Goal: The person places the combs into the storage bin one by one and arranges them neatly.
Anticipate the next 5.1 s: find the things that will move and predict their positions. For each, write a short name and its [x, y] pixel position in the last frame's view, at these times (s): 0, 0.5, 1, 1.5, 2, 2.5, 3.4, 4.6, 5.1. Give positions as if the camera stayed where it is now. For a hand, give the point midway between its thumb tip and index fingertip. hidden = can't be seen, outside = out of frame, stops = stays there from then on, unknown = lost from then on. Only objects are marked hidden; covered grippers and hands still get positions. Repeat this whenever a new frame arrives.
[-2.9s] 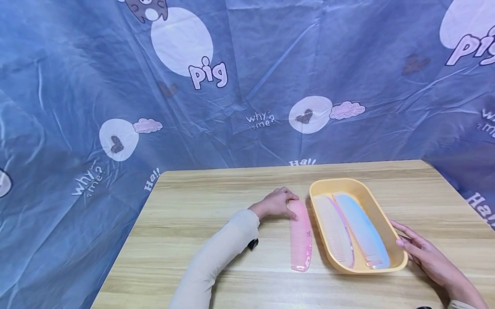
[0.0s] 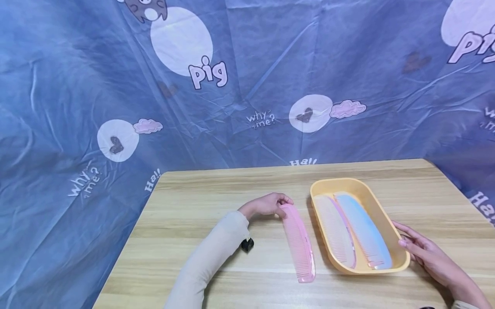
pink plastic comb: [299, 242] [304, 242] [306, 241] [305, 235] [307, 232] [323, 217] [334, 213] [335, 224] [336, 229]
left hand: [295, 213] [298, 212] [300, 211] [300, 204] [305, 197] [317, 183] [328, 181] [329, 192] [328, 191]

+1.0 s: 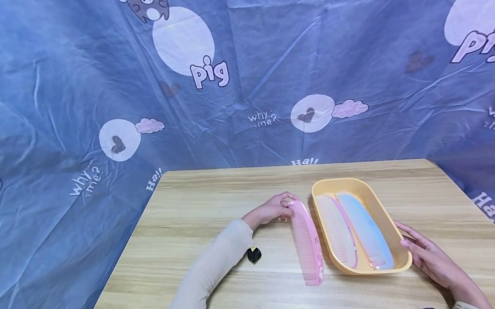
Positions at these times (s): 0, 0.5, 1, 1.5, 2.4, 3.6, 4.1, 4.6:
pink plastic comb: [307, 241] [307, 235] [309, 232] [325, 217] [336, 214] [337, 225] [338, 230] [338, 230]
left hand: [302, 211] [302, 204] [307, 197] [319, 183] [330, 181] [330, 192] [330, 191] [325, 190]

